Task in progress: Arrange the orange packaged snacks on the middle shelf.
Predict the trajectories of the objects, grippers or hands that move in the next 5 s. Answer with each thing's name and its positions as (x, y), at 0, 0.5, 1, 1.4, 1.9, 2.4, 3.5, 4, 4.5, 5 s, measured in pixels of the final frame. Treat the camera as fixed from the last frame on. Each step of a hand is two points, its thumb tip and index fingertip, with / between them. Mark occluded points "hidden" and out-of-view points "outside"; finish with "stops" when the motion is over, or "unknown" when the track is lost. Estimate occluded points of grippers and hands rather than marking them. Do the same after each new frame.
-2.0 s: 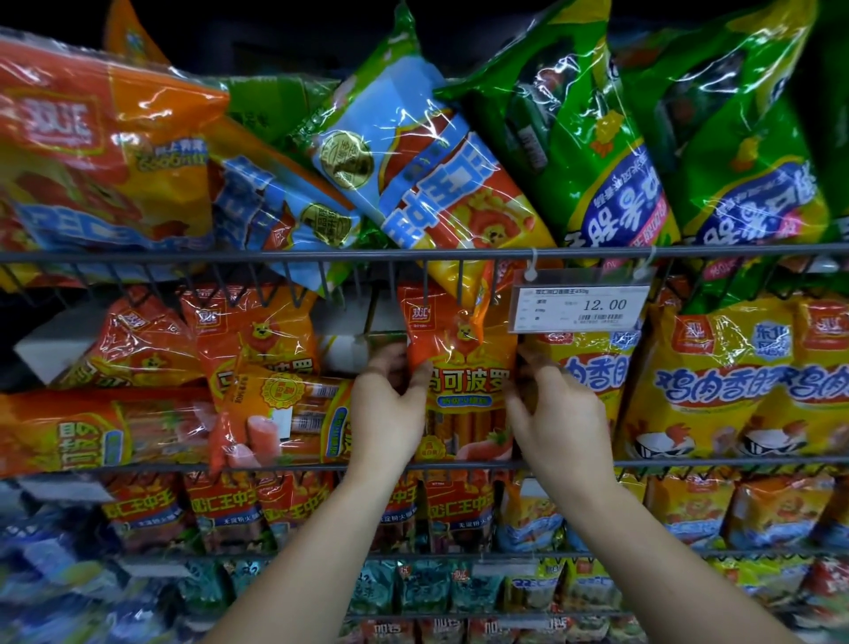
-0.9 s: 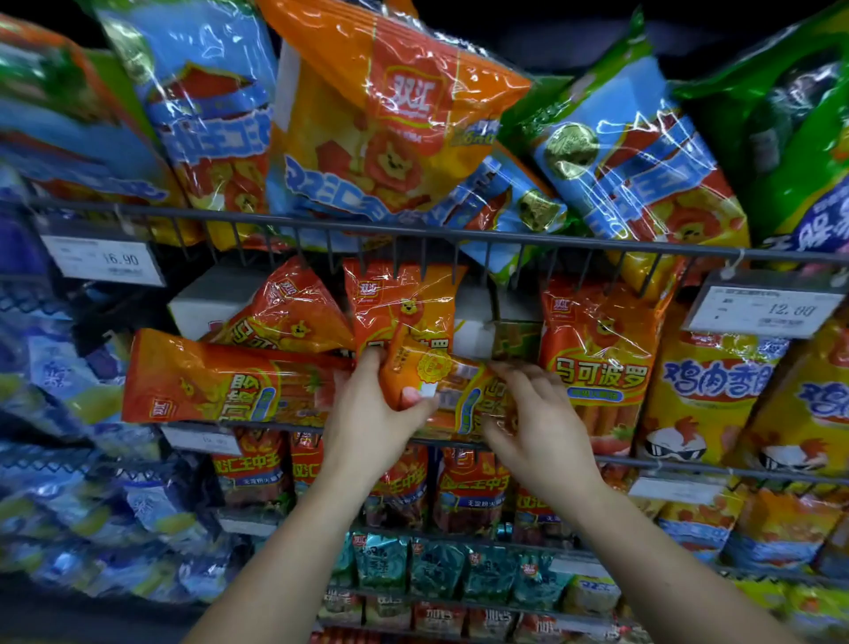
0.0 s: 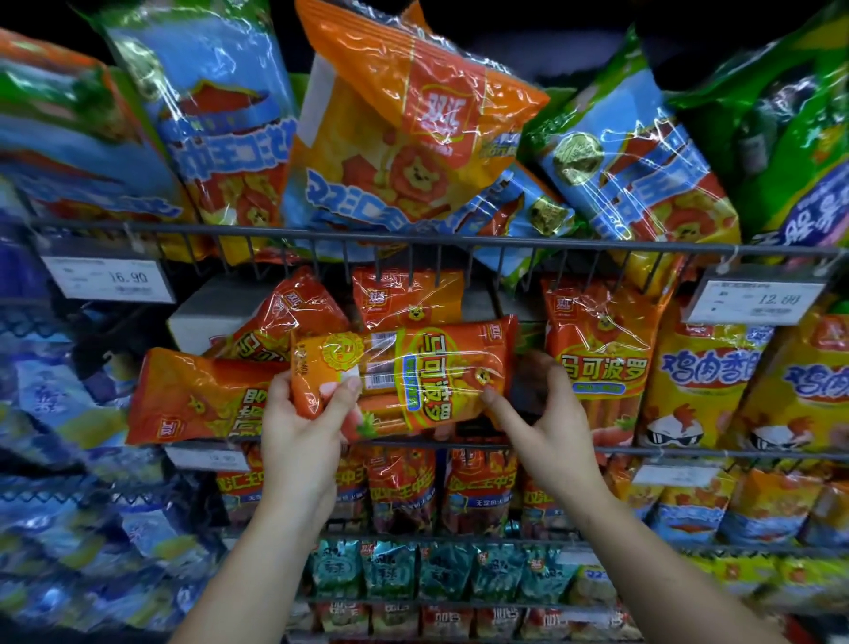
orange sausage pack: (405, 378) (453, 380) (495, 424) (491, 445) (501, 364) (508, 368) (506, 361) (509, 370) stops
orange sausage pack: (212, 398) (212, 398) (212, 398) (212, 398) (212, 398) (212, 398) (212, 398) (212, 398) (212, 398) (233, 399)
left hand: (353, 380)/(329, 368) (401, 415)/(381, 402) (447, 479)/(423, 440) (481, 506)/(467, 447) (486, 409)/(474, 366) (496, 385)/(476, 367) (474, 375)/(458, 413) (407, 400)/(385, 390) (262, 434)/(218, 438) (118, 403)/(133, 397)
right hand: (485, 390)/(525, 350) (484, 399)/(496, 378) (513, 424)/(528, 390) (508, 448)/(518, 398) (522, 384)/(534, 336) (523, 375)/(543, 335) (539, 353)/(547, 343) (543, 388)/(550, 366) (445, 428)/(447, 404) (238, 434)/(247, 357)

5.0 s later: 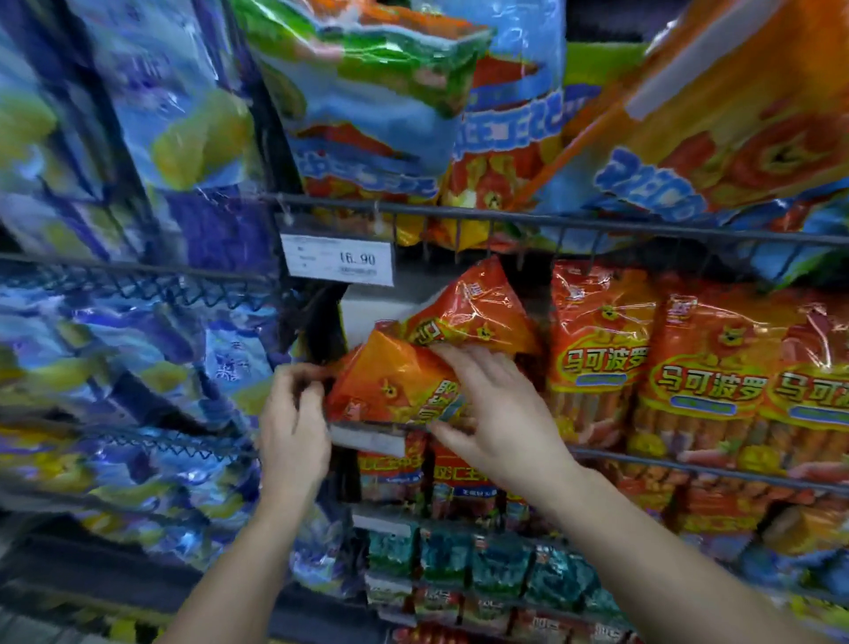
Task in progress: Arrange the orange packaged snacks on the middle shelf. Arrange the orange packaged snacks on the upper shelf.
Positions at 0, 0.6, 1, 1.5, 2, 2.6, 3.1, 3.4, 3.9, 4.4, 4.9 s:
orange sausage pack: (405, 385) (401, 393) (463, 379) (496, 363) (549, 347) (508, 351) (506, 348) (509, 347) (500, 341) stops
orange sausage pack: (467, 316) (454, 325) (456, 328) (445, 320) (437, 336) (408, 341) stops
left hand: (313, 379)/(324, 375) (391, 362)/(383, 330) (423, 376)/(418, 324) (421, 370)/(412, 328) (421, 361)/(402, 334) (395, 354)/(383, 339) (387, 348)/(380, 336) (386, 349)/(364, 330) (370, 300)/(337, 286) (334, 270)/(303, 272) (323, 178)/(269, 145)
right hand: (428, 423)/(436, 345) (427, 416)/(433, 356) (477, 401)/(489, 338) (503, 372)/(532, 323) (556, 351)/(590, 323) (521, 339)/(555, 327) (511, 337)/(550, 333) (509, 359)/(568, 332) (546, 348)/(575, 317) (556, 304)/(578, 279) (491, 236)/(532, 144)

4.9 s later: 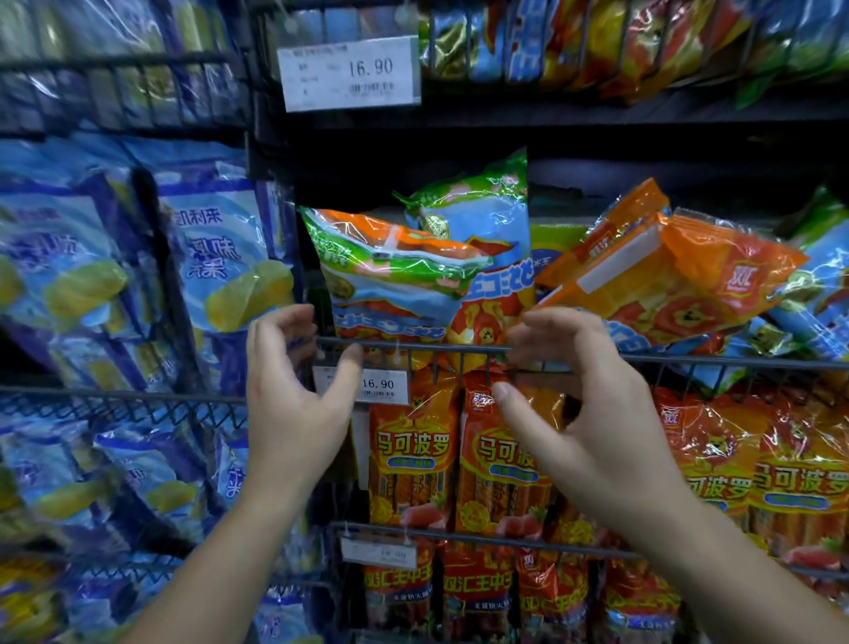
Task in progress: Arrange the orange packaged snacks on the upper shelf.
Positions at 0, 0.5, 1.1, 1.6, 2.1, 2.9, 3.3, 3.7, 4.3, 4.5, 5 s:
orange and blue lion bag: (391, 285) (387, 274) (369, 271) (402, 254) (445, 191) (399, 196) (346, 171) (363, 167) (352, 217) (349, 228) (359, 251)
left hand: (362, 337)/(319, 311) (397, 322)/(371, 271) (394, 322)/(367, 272) (389, 314)/(351, 260) (378, 288)/(309, 240) (388, 207)/(381, 203) (361, 191)/(302, 152) (368, 195)/(304, 128) (356, 233)/(318, 177) (359, 245)/(327, 199) (358, 253)/(331, 214)
right hand: (496, 384)/(518, 317) (382, 288)/(394, 179) (372, 295)/(393, 235) (395, 240)/(425, 194) (471, 164)/(516, 150) (458, 222)/(475, 209) (455, 236)/(503, 215) (427, 244)/(465, 186) (403, 270)/(416, 219) (403, 270)/(409, 230) (381, 293)/(392, 199)

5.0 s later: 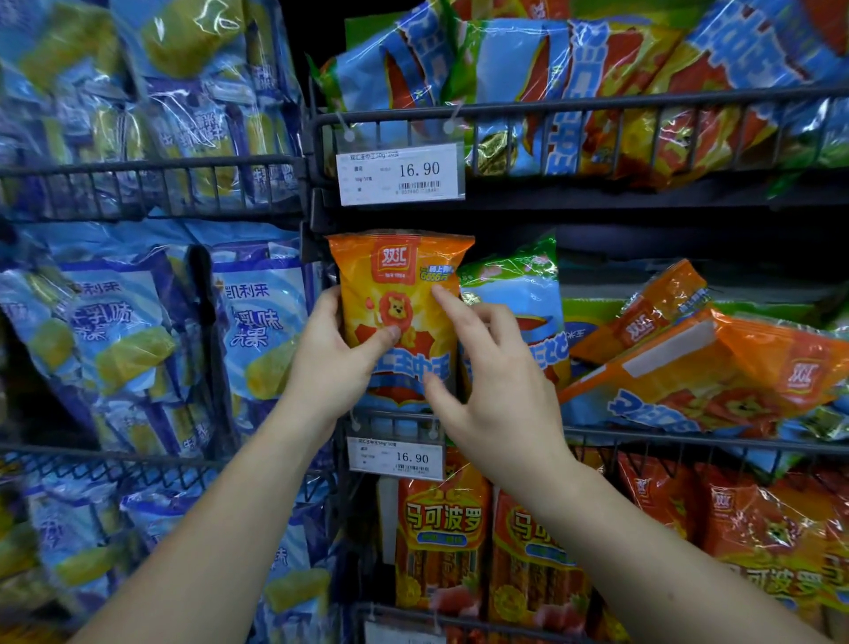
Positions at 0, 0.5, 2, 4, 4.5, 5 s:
orange and blue lion bag: (398, 325) (398, 327) (400, 324) (402, 308) stops
orange and blue lion bag: (517, 312) (487, 340) (520, 335) (456, 300) (425, 344) (449, 338)
left hand: (396, 326)/(371, 288) (398, 321)/(367, 295) (398, 323)/(344, 281) (363, 301)/(349, 291) unknown
right hand: (422, 370)/(435, 282) (469, 319)/(480, 249) (500, 283)/(520, 238) (554, 230)/(571, 237) (478, 323)/(477, 325) (464, 355)/(472, 311)

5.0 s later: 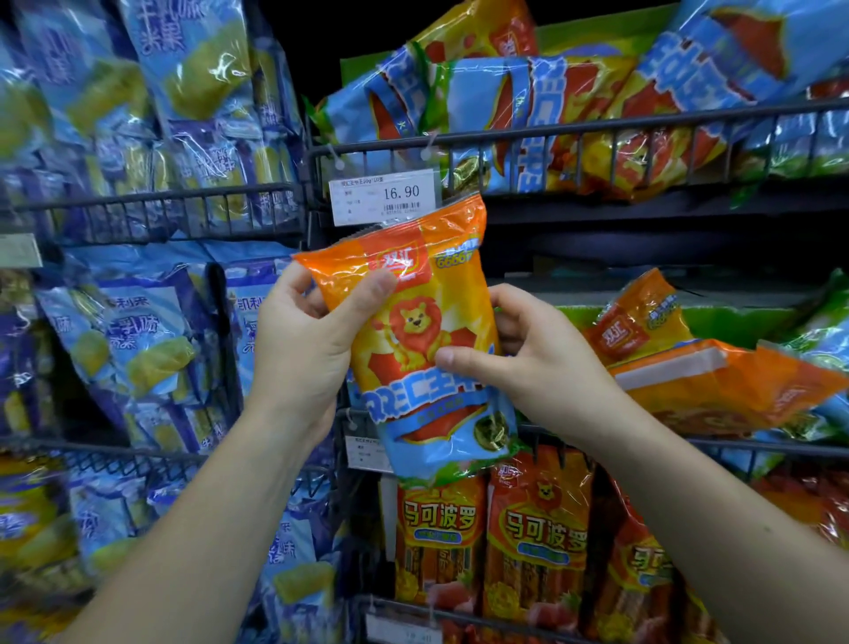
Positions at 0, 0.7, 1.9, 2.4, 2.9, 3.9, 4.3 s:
orange and blue lion bag: (418, 343) (474, 248) (474, 323) (481, 322) (488, 311) (491, 328) (491, 328)
orange and blue lion bag: (723, 388) (723, 388) (723, 388) (723, 388) (723, 388) (693, 363) (634, 330)
orange and blue lion bag: (637, 319) (637, 319) (637, 319) (637, 319) (637, 319) (637, 319) (776, 384)
left hand: (397, 282)/(366, 258) (447, 310)/(421, 255) (464, 364)/(430, 341) (471, 360)/(436, 339) (538, 344)/(512, 316) (629, 402)/(614, 368) (612, 376)/(583, 352)
right hand: (436, 358)/(447, 318) (486, 268)/(498, 228) (491, 337)/(497, 319) (496, 339)/(523, 258) (612, 346)/(601, 294) (833, 286)/(759, 307) (701, 382)/(695, 316)

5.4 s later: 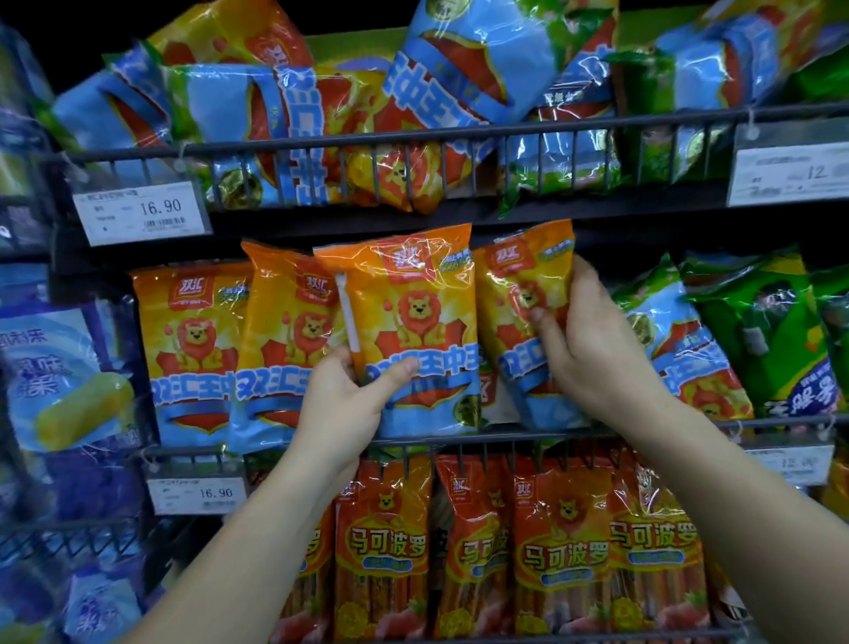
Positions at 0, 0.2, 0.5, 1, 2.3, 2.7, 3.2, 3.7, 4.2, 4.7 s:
orange and blue lion bag: (289, 345) (289, 345) (289, 345) (289, 345) (322, 345) (326, 346) (326, 356) stops
orange and blue lion bag: (414, 335) (435, 336) (460, 338) (467, 345) stops
orange and blue lion bag: (533, 325) (552, 326) (573, 325) (573, 336) (555, 345) (553, 345) (581, 341) (635, 319) stops
left hand: (416, 359)/(400, 345) (434, 350)/(427, 345) (468, 337)/(442, 341) (450, 363)/(419, 361) (311, 326)/(300, 316) (315, 331)/(274, 296) (467, 353)/(434, 295) (596, 395)/(571, 346) (647, 388)/(635, 350) (659, 380)/(634, 343)
right hand: (531, 310)/(555, 253) (558, 297)/(608, 230) (568, 298)/(588, 223) (566, 301)/(584, 244) (567, 304)/(563, 263) (566, 307)/(564, 266) (577, 327)/(582, 270) (686, 360)/(680, 309) (735, 361)/(727, 316) (737, 362)/(731, 309)

